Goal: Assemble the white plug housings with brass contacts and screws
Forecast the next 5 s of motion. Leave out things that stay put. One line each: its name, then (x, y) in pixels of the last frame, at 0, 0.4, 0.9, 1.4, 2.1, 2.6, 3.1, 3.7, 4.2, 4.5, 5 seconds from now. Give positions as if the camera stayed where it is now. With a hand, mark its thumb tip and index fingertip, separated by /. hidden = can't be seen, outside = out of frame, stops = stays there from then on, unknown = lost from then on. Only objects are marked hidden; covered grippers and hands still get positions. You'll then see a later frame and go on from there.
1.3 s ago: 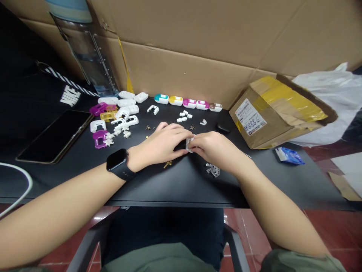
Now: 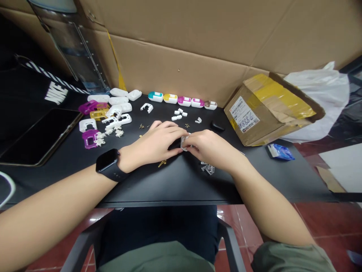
white plug housing with brass contacts: (184, 142) (185, 143) (185, 143) (185, 144) (187, 144) (187, 143) (188, 143) (188, 140) (193, 139) (186, 134) (177, 128)
small clear plastic cord clamp: hidden hidden hidden hidden hidden hidden hidden hidden hidden (185, 150) (184, 161)
left hand: (183, 149)/(188, 137) (182, 149)/(188, 137) (182, 149)/(188, 137) (182, 149)/(188, 137) (182, 149)/(189, 138) (181, 149)/(189, 136) (185, 152)/(187, 141) (183, 142)/(197, 134) (185, 142)/(200, 146) (183, 141)/(192, 128) (181, 135)/(178, 118)
right hand: (190, 146)/(186, 152) (191, 146)/(188, 153) (191, 147)/(189, 154) (191, 147)/(189, 154) (194, 142)/(191, 147) (219, 134)/(219, 131) (213, 135)/(215, 132) (202, 135)/(197, 133) (203, 137)/(199, 138) (198, 146)/(196, 147) (189, 159)/(191, 163)

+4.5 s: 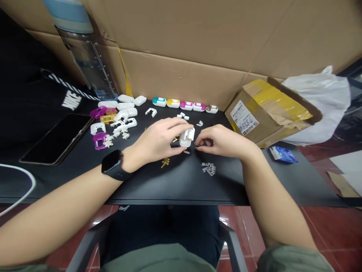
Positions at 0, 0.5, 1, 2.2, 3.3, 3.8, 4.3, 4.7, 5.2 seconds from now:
white plug housing with brass contacts: (187, 137) (179, 131) (185, 143) (183, 132) (183, 132) (184, 133) (184, 133) (184, 134) (184, 137)
small clear plastic cord clamp: (187, 152) (186, 162) (190, 166) (189, 140) (185, 140) (184, 141) (185, 141) hidden hidden
left hand: (184, 143)/(193, 130) (182, 137)/(180, 121) (185, 151)/(188, 135) (187, 144)/(183, 126) (188, 144)/(183, 126) (188, 145)/(183, 126) (188, 145)/(183, 127) (188, 146)/(185, 125) (187, 149)/(186, 127)
right hand: (199, 148)/(197, 149) (191, 160)/(192, 164) (196, 165)/(194, 169) (191, 141)/(189, 141) (188, 142)/(185, 144) (189, 143)/(186, 144) (189, 144)/(185, 144) (191, 139)/(188, 140) (214, 127)/(211, 122)

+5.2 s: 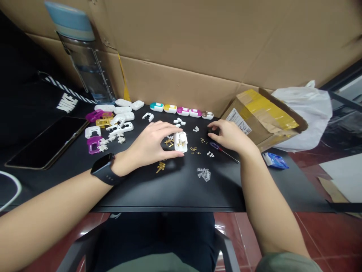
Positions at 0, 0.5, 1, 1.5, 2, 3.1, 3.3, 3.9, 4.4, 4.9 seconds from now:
white plug housing with brass contacts: (180, 142) (182, 150) (182, 156) stops
screwdriver with purple and red handle: (221, 150) (223, 152) (221, 136) (217, 126) (213, 126) (198, 129) (200, 129) (199, 130) (195, 132) (198, 138)
left hand: (183, 154)/(182, 132) (185, 162)/(185, 141) (184, 168)/(185, 148) (184, 171)/(184, 152) (182, 169)/(186, 140) (186, 154)/(185, 151) (186, 153)/(185, 154) (187, 152)/(187, 154) (186, 152)/(187, 154) (184, 157)/(187, 149)
right hand: (210, 133)/(207, 128) (214, 147)/(215, 143) (219, 136)/(214, 136) (219, 119)/(217, 112) (216, 119)/(213, 112) (202, 118)/(206, 102) (205, 118)/(208, 103) (204, 126)/(212, 107) (202, 130)/(207, 111) (199, 128)/(204, 114)

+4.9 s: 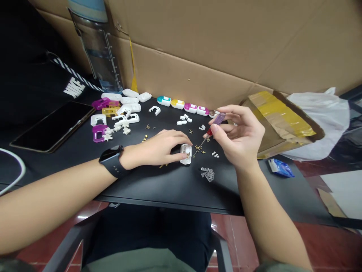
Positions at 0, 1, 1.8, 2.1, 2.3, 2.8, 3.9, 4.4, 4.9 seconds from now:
screwdriver with purple and red handle: (208, 135) (197, 141) (199, 146) (199, 145) (199, 147) (200, 147) (205, 147) stops
right hand: (210, 125)/(217, 111) (198, 136)/(201, 123) (198, 141)/(195, 135) (201, 143)/(187, 128) (198, 146)/(184, 135) (198, 143)/(187, 126) (199, 144)/(186, 137) (200, 143)/(187, 132) (201, 146)/(187, 136)

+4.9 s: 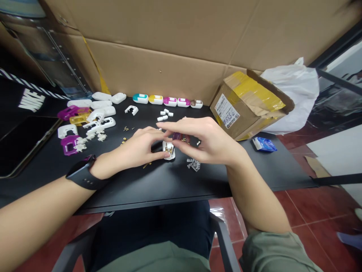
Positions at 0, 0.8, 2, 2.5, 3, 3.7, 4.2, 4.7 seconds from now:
white plug housing with brass contacts: (169, 150) (170, 149) (170, 157) (170, 162) stops
screwdriver with purple and red handle: (176, 138) (176, 141) (198, 113) (198, 113) (181, 119) (173, 128) stops
left hand: (172, 155)/(171, 145) (173, 155)/(171, 146) (173, 163)/(175, 147) (168, 142)/(171, 142) (169, 145)/(170, 137) (168, 146)/(167, 147) stops
right hand: (174, 139)/(156, 131) (175, 142)/(169, 143) (195, 110)/(193, 104) (196, 109)/(194, 105) (178, 114)/(181, 106) (173, 129)/(167, 116) stops

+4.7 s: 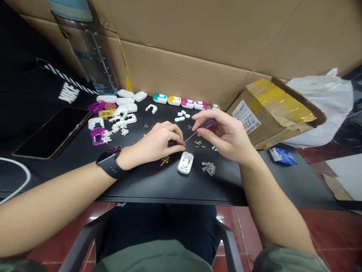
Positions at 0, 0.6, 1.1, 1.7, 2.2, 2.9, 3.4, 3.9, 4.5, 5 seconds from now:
screwdriver with purple and red handle: (199, 131) (207, 133) (207, 135) (205, 139) (204, 138) (203, 139) (203, 140) (202, 143) (201, 143) (198, 142)
left hand: (185, 148)/(184, 148) (188, 160)/(182, 157) (186, 175)/(187, 157) stops
right hand: (198, 131)/(192, 120) (204, 131)/(202, 129) (203, 136)/(201, 136) (203, 138)/(199, 140) (203, 138)/(198, 139) (202, 136)/(189, 120) (201, 137)/(191, 127) (201, 134)/(192, 131) (200, 139)/(195, 138) (202, 137)/(191, 133)

